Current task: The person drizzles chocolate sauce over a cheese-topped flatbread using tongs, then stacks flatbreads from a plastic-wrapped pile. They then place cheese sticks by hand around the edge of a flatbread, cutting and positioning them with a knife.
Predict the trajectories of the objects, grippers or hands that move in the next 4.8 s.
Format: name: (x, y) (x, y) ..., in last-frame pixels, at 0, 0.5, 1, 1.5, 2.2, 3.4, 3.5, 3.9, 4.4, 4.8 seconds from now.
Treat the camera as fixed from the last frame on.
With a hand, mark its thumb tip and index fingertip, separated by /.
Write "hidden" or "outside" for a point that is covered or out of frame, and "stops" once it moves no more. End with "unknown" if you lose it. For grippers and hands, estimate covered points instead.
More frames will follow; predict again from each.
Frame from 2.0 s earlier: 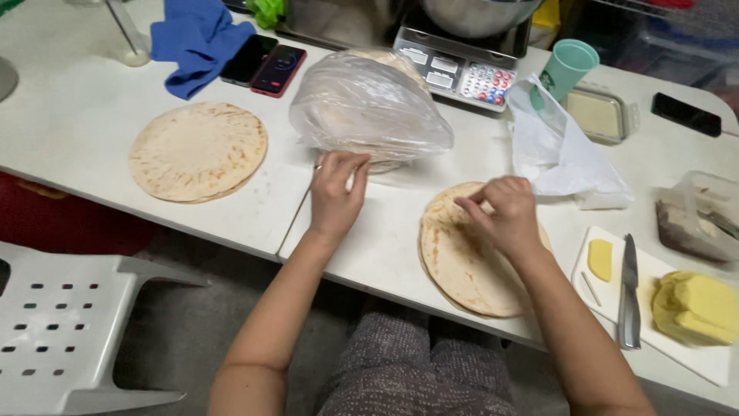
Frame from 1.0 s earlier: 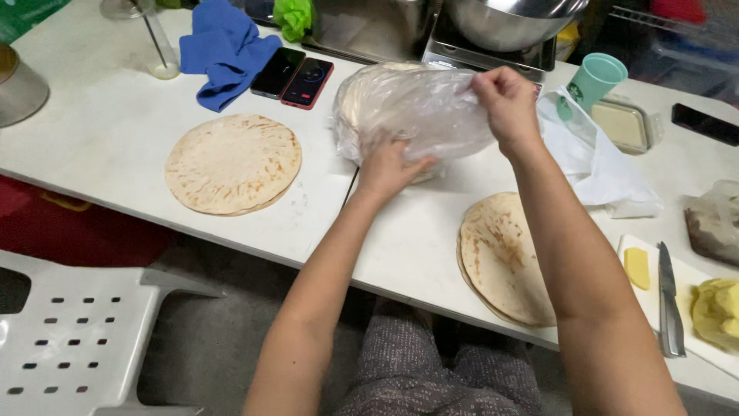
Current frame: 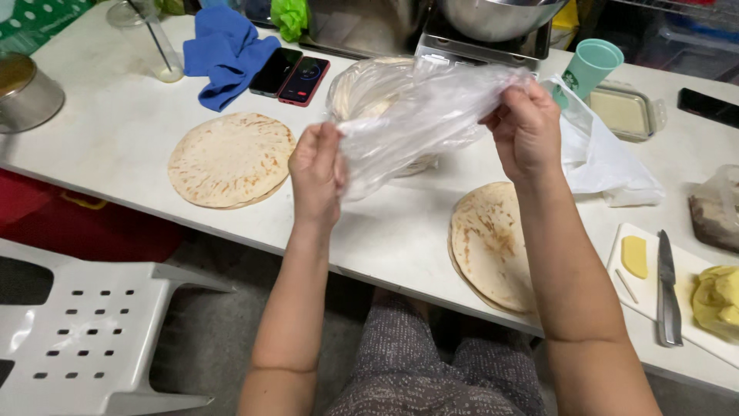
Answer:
clear plastic sheet: (418, 125) (388, 215) (336, 202) (359, 247) (259, 169) (245, 150) (246, 149) (239, 160) (238, 162) (225, 153)
left hand: (325, 127)/(337, 140) (367, 181)/(374, 176) (259, 174)/(264, 182) (300, 198)/(311, 208) (164, 141)/(181, 152) (245, 153)/(216, 130) (251, 155)/(220, 135) (255, 167)/(229, 145) (201, 147)/(175, 143) (117, 164)/(96, 154)
right hand: (508, 85)/(501, 90) (413, 144)/(412, 135) (389, 204)/(383, 199) (392, 215)/(377, 200) (304, 145)/(308, 148) (267, 125)/(299, 121) (268, 103)/(293, 98) (210, 155)/(213, 130) (237, 116)/(261, 105) (306, 205)/(299, 198)

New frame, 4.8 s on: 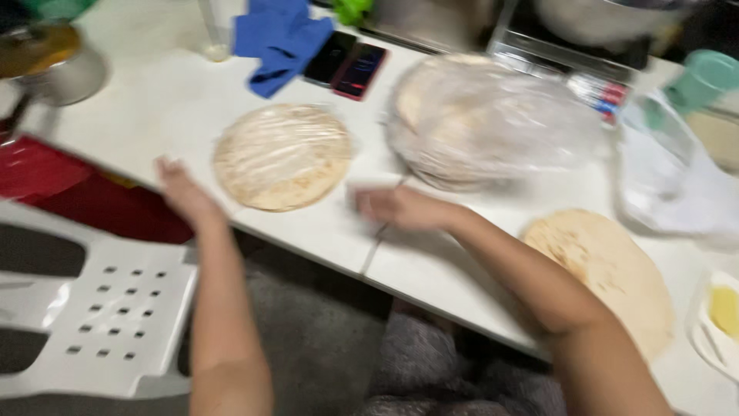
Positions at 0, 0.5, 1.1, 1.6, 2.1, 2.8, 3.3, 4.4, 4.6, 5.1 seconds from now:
small stack of browned flatbreads: (600, 283) (600, 283) (573, 283) (537, 286) (346, 212) (274, 132) (280, 143) (272, 145) stops
left hand: (162, 149)/(140, 136) (487, 283)/(472, 263) (521, 286)/(511, 287) (474, 282)/(458, 265) (279, 218)/(267, 199) (225, 124)/(214, 116) (236, 139)/(239, 147) (469, 201)/(468, 194) (468, 136)/(465, 128) (479, 151)/(476, 123)
right hand: (357, 213)/(347, 201) (662, 278)/(669, 273) (607, 274)/(616, 270) (596, 287)/(606, 272) (413, 197)/(413, 186) (309, 106)/(313, 102) (318, 125)/(326, 122) (591, 278)/(575, 296) (599, 300)/(585, 304) (526, 280)/(517, 259)

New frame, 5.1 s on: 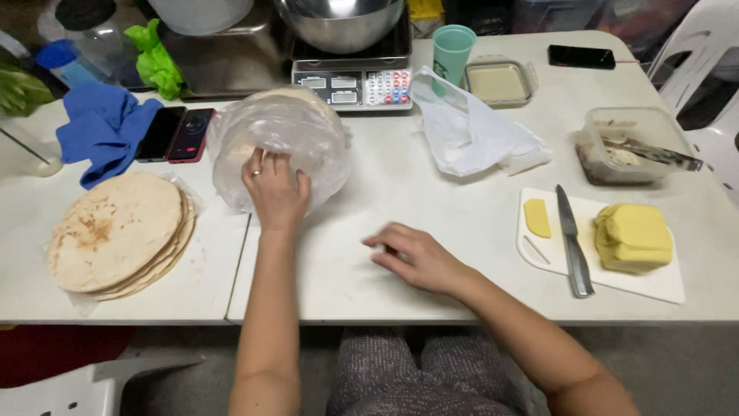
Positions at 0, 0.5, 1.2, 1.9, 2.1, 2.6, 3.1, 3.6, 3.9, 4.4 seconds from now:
flatbread with a brown streak: hidden hidden hidden hidden hidden (285, 168) (294, 158) (305, 153) (302, 152) (291, 161)
left hand: (302, 167)/(288, 146) (278, 178)/(278, 198) (255, 166)/(245, 154) (274, 187)/(253, 165) (267, 188)/(258, 174) (263, 185)/(253, 159) (268, 170)/(272, 149) (277, 182)/(281, 163) (278, 181)/(267, 173) (257, 180)/(259, 163)
right hand: (377, 259)/(367, 244) (284, 150)/(279, 138) (296, 148)/(291, 146) (287, 182)/(290, 160) (288, 188)/(288, 161) (289, 155)/(262, 129) (308, 174)/(299, 169) (354, 175)/(337, 169) (334, 180)/(313, 167) (363, 162)/(339, 151)

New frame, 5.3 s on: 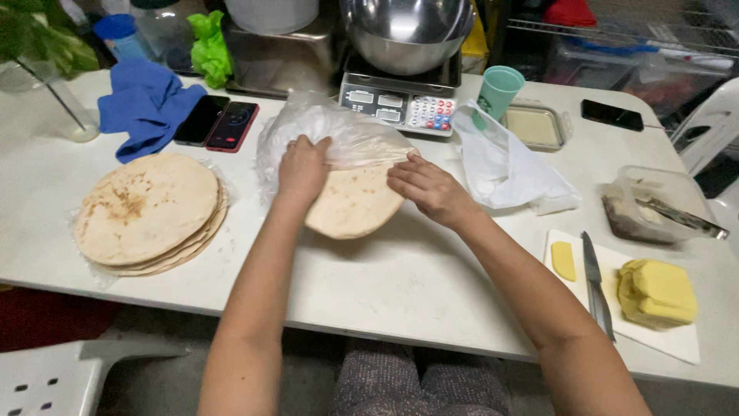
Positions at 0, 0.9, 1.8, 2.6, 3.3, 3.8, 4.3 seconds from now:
clear plastic flatbread bag: (323, 136) (343, 155) (336, 159) stops
flatbread with a brown streak: (356, 187) (454, 265) (449, 264) (452, 269) stops
steel kitchen knife: (595, 285) (595, 285) (595, 285) (596, 278) (591, 290) (577, 291) (575, 293)
left hand: (330, 157)/(334, 131) (350, 170)/(343, 132) (423, 283)/(397, 241) (467, 284)/(467, 262) (555, 291)/(552, 248) (558, 293)/(554, 251) (560, 294)/(556, 254)
right hand: (408, 189)/(390, 178) (506, 271)/(495, 263) (483, 269)/(493, 253) (572, 313)/(583, 296) (579, 325)/(594, 299) (566, 329)/(580, 300) (566, 334)/(579, 301)

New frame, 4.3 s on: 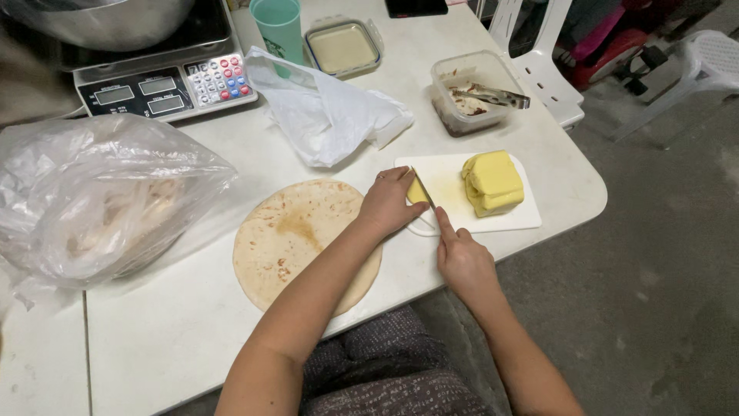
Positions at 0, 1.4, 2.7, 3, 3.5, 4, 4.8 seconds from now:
steel kitchen knife: (432, 206) (339, 239) (328, 236) (327, 235) (333, 231) (337, 244) (382, 215)
thin yellow cheese stick: hidden (298, 217) (307, 211) (307, 211) (314, 208) (310, 227) (260, 197)
thin yellow cheese stick: hidden hidden hidden hidden (311, 213) (305, 229) hidden
left hand: (426, 208)/(411, 170) (291, 205)/(299, 199) (301, 208)/(304, 193) (301, 209)/(303, 193) (301, 206)/(306, 195) (292, 206)/(300, 202) (260, 203)/(254, 198)
right hand: (441, 242)/(441, 208) (363, 256)/(350, 254) (350, 266)/(335, 235) (355, 266)/(335, 233) (357, 257)/(338, 228) (359, 257)/(339, 234) (396, 232)/(386, 207)

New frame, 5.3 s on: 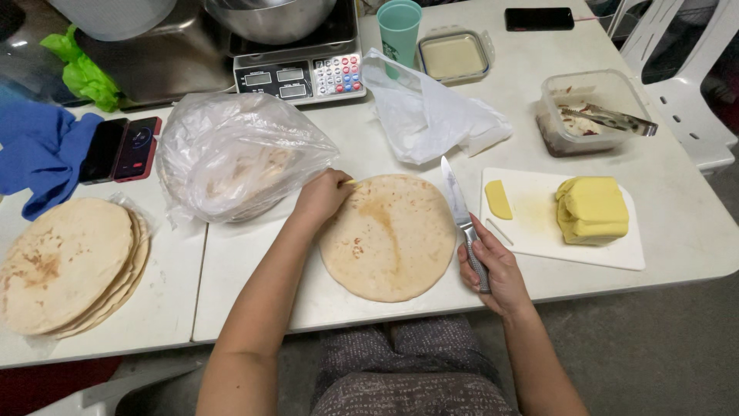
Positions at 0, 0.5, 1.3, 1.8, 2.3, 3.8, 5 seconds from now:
steel kitchen knife: (464, 224) (446, 232) (410, 228) (413, 225) (416, 219) (441, 225) (408, 265)
thin yellow cheese stick: hidden (381, 198) (392, 198) (392, 194) (394, 205) (327, 229) (327, 229)
thin yellow cheese stick: hidden hidden hidden hidden (400, 193) hidden (379, 247)
left hand: (351, 188)/(350, 181) (374, 190)/(384, 179) (387, 193)/(391, 177) (389, 191)/(394, 174) (389, 192)/(397, 180) (312, 230)/(312, 220) (365, 228)/(370, 222)
right hand: (476, 243)/(470, 217) (450, 258)/(449, 229) (419, 260)/(415, 225) (423, 258)/(417, 224) (433, 254)/(419, 222) (445, 253)/(447, 220) (429, 283)/(412, 256)

